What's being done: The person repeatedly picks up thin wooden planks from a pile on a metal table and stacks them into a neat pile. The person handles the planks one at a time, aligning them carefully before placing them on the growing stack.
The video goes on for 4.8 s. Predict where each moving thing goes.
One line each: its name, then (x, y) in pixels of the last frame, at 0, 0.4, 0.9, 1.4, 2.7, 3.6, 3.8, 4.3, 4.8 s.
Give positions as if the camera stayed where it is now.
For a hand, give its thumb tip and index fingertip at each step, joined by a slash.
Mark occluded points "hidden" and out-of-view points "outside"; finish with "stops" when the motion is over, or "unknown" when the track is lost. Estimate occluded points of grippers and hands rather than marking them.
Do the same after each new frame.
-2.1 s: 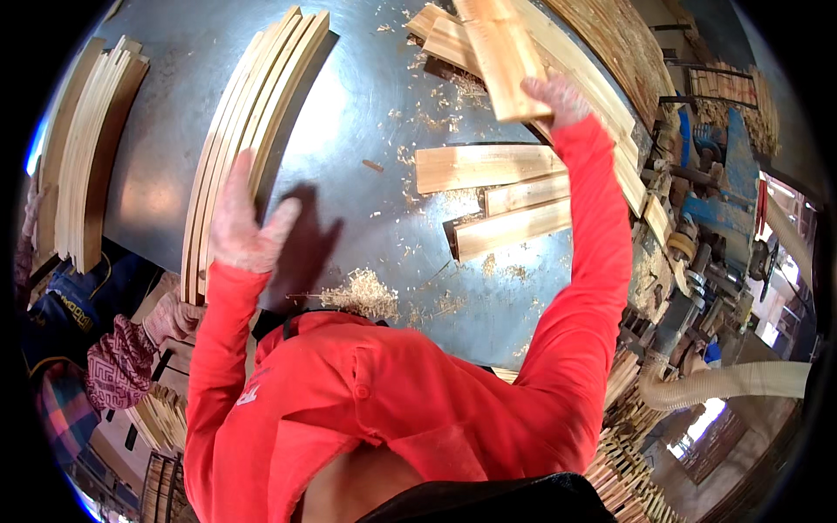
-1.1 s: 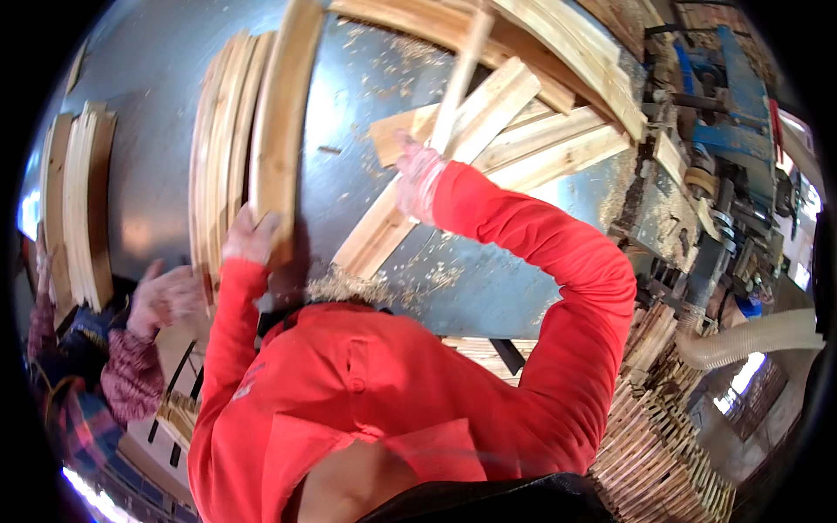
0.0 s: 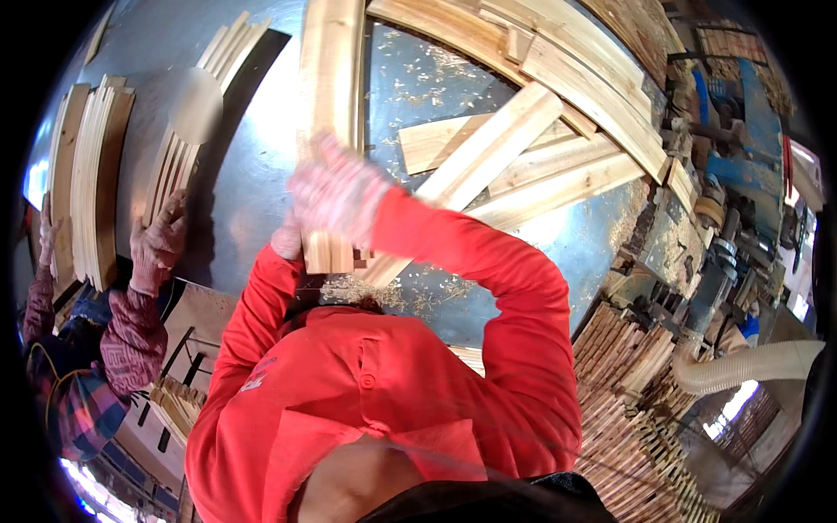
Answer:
pale knotty wooden plank: (343, 131) (342, 120) (277, 122) (270, 136) (251, 157) (221, 147) (214, 145) (205, 158) (205, 158)
pale thin wooden plank: (333, 131) (326, 150) (257, 140) (280, 135) (258, 155) (231, 146) (224, 144) (216, 156) (216, 156)
long pale wooden plank: (468, 177) (468, 177) (468, 177) (468, 177) (468, 177) (241, 148) (236, 143) (234, 155) (234, 155)
light wooden slat: (324, 124) (311, 158) (247, 146) (291, 140) (267, 152) (239, 146) (233, 144) (225, 154) (225, 154)
light knotty wooden plank: (595, 105) (516, 43) (389, 101) (319, 131) (154, 181) stops
tan wooden plank: (471, 46) (471, 46) (471, 46) (471, 46) (471, 46) (471, 46) (477, 43) (382, 150) (318, 160)
left hand: (303, 202)/(327, 196) (329, 213)/(338, 192) (258, 239)/(231, 204) (271, 237)/(250, 204) (274, 226)/(240, 198) (243, 238)/(204, 207) (228, 250)/(191, 217) (335, 225)/(341, 207) (309, 198)/(312, 183)
right hand: (344, 214)/(322, 175) (521, 70)/(529, 35) (363, 248)/(339, 223) (306, 182)/(354, 151) (289, 243)/(292, 228) (360, 78)/(390, 32) (457, 43)/(464, 9) (493, 94)/(494, 64) (461, 140)/(430, 125)

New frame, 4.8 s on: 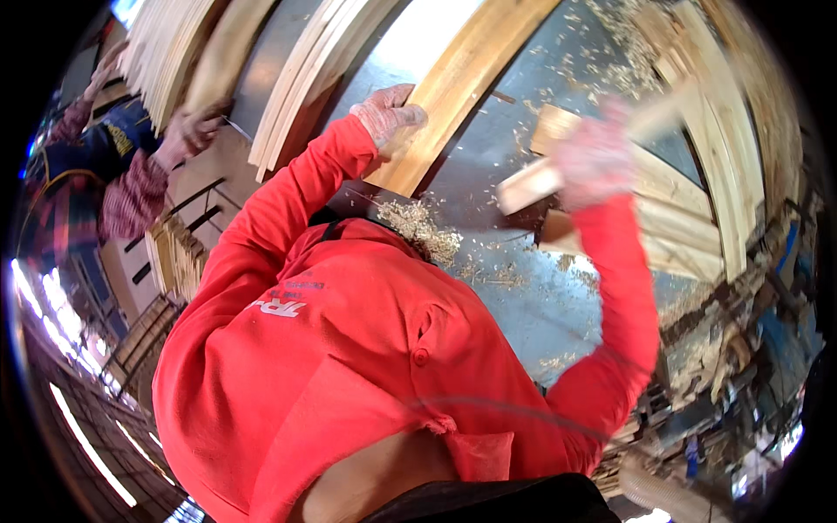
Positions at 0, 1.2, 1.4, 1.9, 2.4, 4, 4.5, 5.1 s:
tan wooden plank: (460, 81) (491, 106) (501, 124) outside (336, 6) (336, 6) (336, 6) hidden
pale wooden board: (602, 146) (469, 112) (473, 107) (353, 9) (354, 11) (354, 11) (354, 11) hidden
pale wooden plank: hidden (728, 250) (729, 218) (714, 175) (503, 66) (484, 48) (455, 43) (431, 86)
plank with rough brown bark: hidden hidden hidden hidden hidden (518, 67) (503, 58) (518, 55)
pinkish knotty wooden plank: hidden hidden hidden hidden hidden (673, 143) (561, 101) (468, 89)
left hand: (421, 112)/(430, 100) (463, 117)/(466, 109) (462, 129)/(450, 103) (305, 94)/(275, 69) (475, 78)/(472, 63) (471, 81)/(462, 53) (436, 62)/(412, 43) (461, 54)/(456, 48)
right hand: (592, 148)/(573, 116) (470, 152)/(467, 124) (653, 147)/(690, 118) (680, 161)/(678, 133) (500, 117)/(489, 88) (690, 149)/(670, 113) (535, 128)/(529, 112) (465, 78)/(529, 72)

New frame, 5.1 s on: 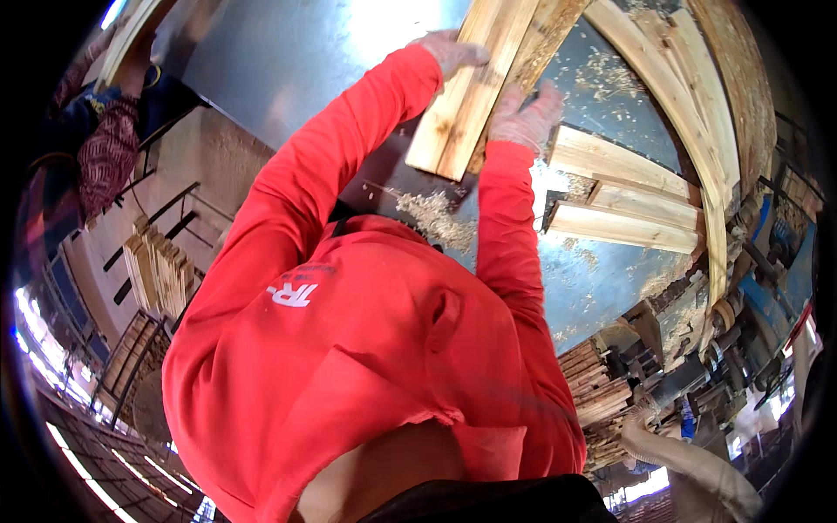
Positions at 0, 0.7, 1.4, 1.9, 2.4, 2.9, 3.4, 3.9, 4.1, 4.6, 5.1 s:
pale wooden plank: (455, 78) outside hidden hidden outside outside hidden hidden hidden hidden hidden
plank with rough brown bark: (539, 55) (563, 148) (442, 376) hidden hidden hidden hidden hidden hidden hidden hidden
pinkish knotty wooden plank: (476, 81) outside hidden hidden outside outside hidden hidden hidden hidden hidden
orange-grained wooden plank: hidden hidden outside (484, 28) (486, 114) (471, 101) (459, 56) outside outside (464, 21) (464, 21)
yellowish wooden plank: hidden hidden (571, 136) (571, 136) (588, 161) (547, 165) (563, 88) outside outside outside outside
light tan wooden plank: hidden hidden hidden hidden hidden hidden hidden hidden hidden (625, 154) (466, 86)
left hand: (479, 49)/(468, 41) outside (507, 6)/outside (476, 32)/(489, 16) (470, 105)/(484, 101) (471, 81)/(482, 78) (435, 62)/(423, 53) (300, 17)/(314, 4) (346, 28)/(349, 14) (362, 28)/(332, 10) (297, 35)/(281, 27)
right hand: (490, 73)/(546, 71) (456, 218)/(520, 223) (419, 353)/(421, 362) (428, 359)/(431, 361) (532, 160)/(590, 183) (535, 215)/(530, 172) (541, 150)/(569, 131) outside outside (597, 151)/(612, 103) (325, 141)/(317, 129)

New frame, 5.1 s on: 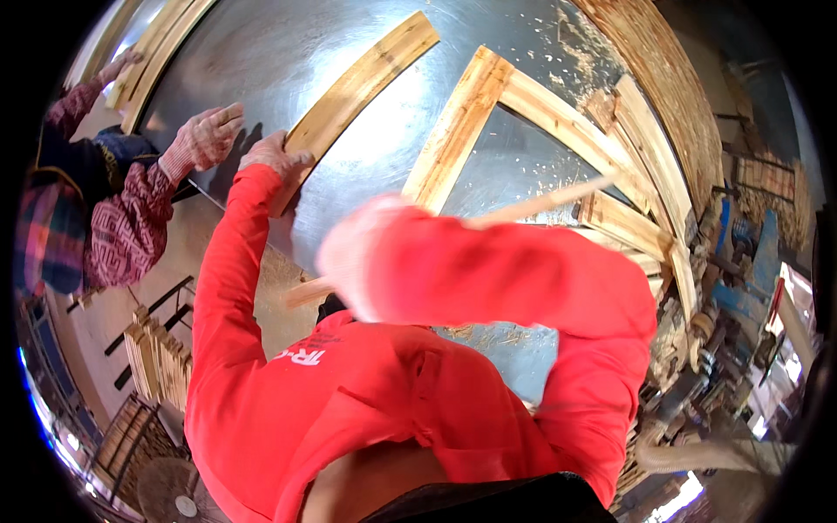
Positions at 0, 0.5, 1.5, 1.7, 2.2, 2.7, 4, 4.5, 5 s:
orange-grained wooden plank: (454, 137) (454, 137) (454, 137) (454, 137) (454, 137) (458, 151) (464, 145) (475, 137) (446, 171)
yellowish wooden plank: (351, 105) (331, 111) hidden hidden hidden hidden hidden hidden hidden
light tan wooden plank: (471, 225) (333, 96) hidden hidden hidden hidden hidden hidden hidden
cream wooden plank: hidden hidden (571, 170) (499, 107) (349, 78) (349, 78) (349, 78) hidden hidden
streaked wooden plank: (575, 131) (575, 131) (575, 131) (575, 131) (573, 115) (508, 185) (464, 150) (474, 142) (456, 173)
thin light wooden plank: hidden hidden hidden hidden hidden hidden (570, 179) (478, 155) (454, 172)
honey-colored wooden plank: hidden hidden hidden hidden hidden hidden (678, 252) (634, 182) (484, 182)
left hand: (306, 155)/(287, 142) (297, 146)/(297, 135) (550, 187)/(548, 161) (459, 114)/(451, 99) (385, 168)/(351, 119) (431, 176)/(423, 143) (432, 190)/(420, 144) (457, 204)/(416, 145) (450, 185)/(408, 126)
right hand: (368, 277)/(357, 264) (299, 179)/(288, 171) (601, 160)/(602, 131) (598, 162)/(621, 121) (576, 163)/(586, 131) (495, 143)/(477, 152) (522, 205)/(522, 199) (616, 185)/(628, 156) (471, 174)/(484, 141)

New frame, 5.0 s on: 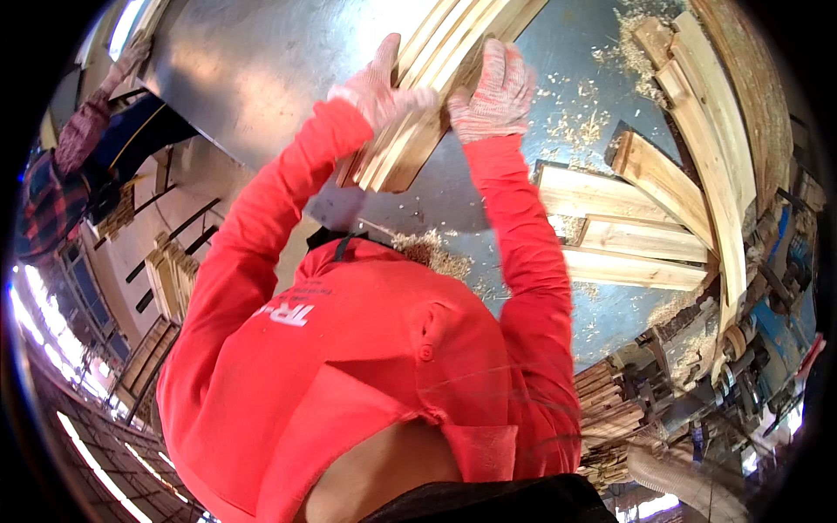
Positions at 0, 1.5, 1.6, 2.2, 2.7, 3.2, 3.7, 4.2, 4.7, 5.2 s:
honey-colored wooden plank: (458, 92) (431, 62) (428, 52) (404, 60) (414, 67) (392, 44) (364, 79) (385, 71) (435, 84) (455, 70)
smooth pale wooden plank: hidden (672, 137) (631, 117) (480, 50) (503, 53) (503, 53) (485, 74) (452, 77) (472, 84) (484, 77)
small bunch of wooden planks: hidden hidden hidden (374, 35) (371, 39) (503, 57) (227, 13) outside stops
rough-edged wooden plank: hidden hidden hidden hidden hidden hidden (352, 80) (356, 88) (364, 75) (313, 43)
knotted pine plank: hidden hidden hidden hidden hidden hidden (341, 68) (368, 81) (386, 27) (386, 27)
left hand: (431, 99)/(387, 35) (419, 99)/(385, 27) (409, 98)/(378, 21) (372, 113)/(336, 41) (352, 93)/(337, 37) (348, 92)/(319, 13) (239, 15)/outside (320, 119)/(336, 82) (312, 185)/(304, 155) (244, 144)/(250, 131)
right hand: (467, 88)/(480, 48) (665, 112)/(653, 82) (649, 100)/(632, 77) (444, 57)/(519, 60) (402, 72)/(461, 65) (490, 72)/(547, 77) (477, 40)/(567, 28) (395, 87)/(468, 71) (410, 105)/(442, 93) (422, 126)/(455, 113)

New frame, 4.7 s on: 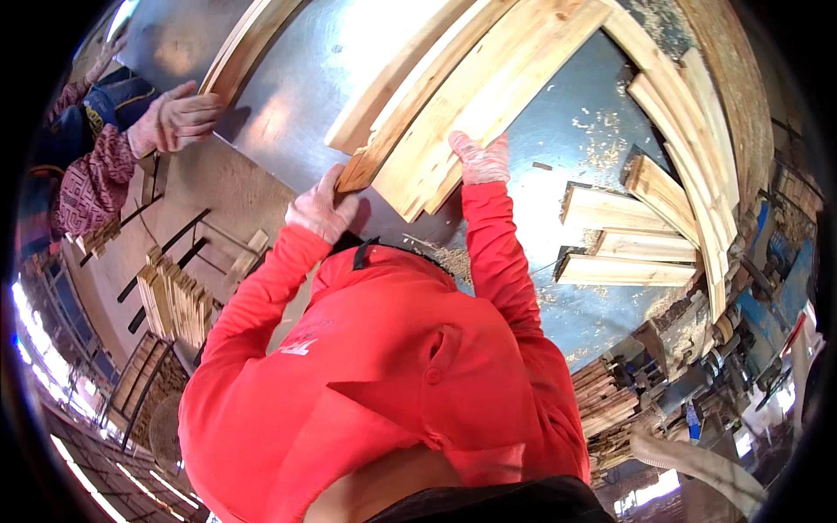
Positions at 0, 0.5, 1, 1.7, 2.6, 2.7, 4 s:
honey-colored wooden plank: (477, 105) (494, 92) (494, 90) (403, 15) hidden hidden hidden
smooth pale wooden plank: (504, 105) (512, 98) (505, 97) (402, 31) hidden hidden hidden
rough-edged wooden plank: (418, 92) (383, 52) outside hidden hidden hidden hidden
knotted pine plank: (392, 76) (392, 76) (392, 76) (380, 7) hidden hidden hidden
golden knotty wooden plank: hidden hidden hidden (672, 73) (534, 91) (523, 89) (486, 73)
pale pine plank: hidden hidden hidden (676, 117) (628, 148) (620, 141) (496, 77)
light pine plank: hidden hidden hidden hidden (698, 165) (698, 165) (650, 77)
left hand: (354, 200)/(342, 168) (290, 153)/(291, 139) (250, 94)/(226, 78) (339, 129)/(307, 86) (502, 114)/(492, 96) (500, 111)/(488, 95) (458, 88)/(452, 75)
right hand: (457, 125)/(478, 112) (461, 144)/(486, 132) (452, 147)/(480, 133) (584, 49)/(632, 23) (598, 136)/(627, 166) (594, 131)/(618, 158) (616, 65)/(632, 46)

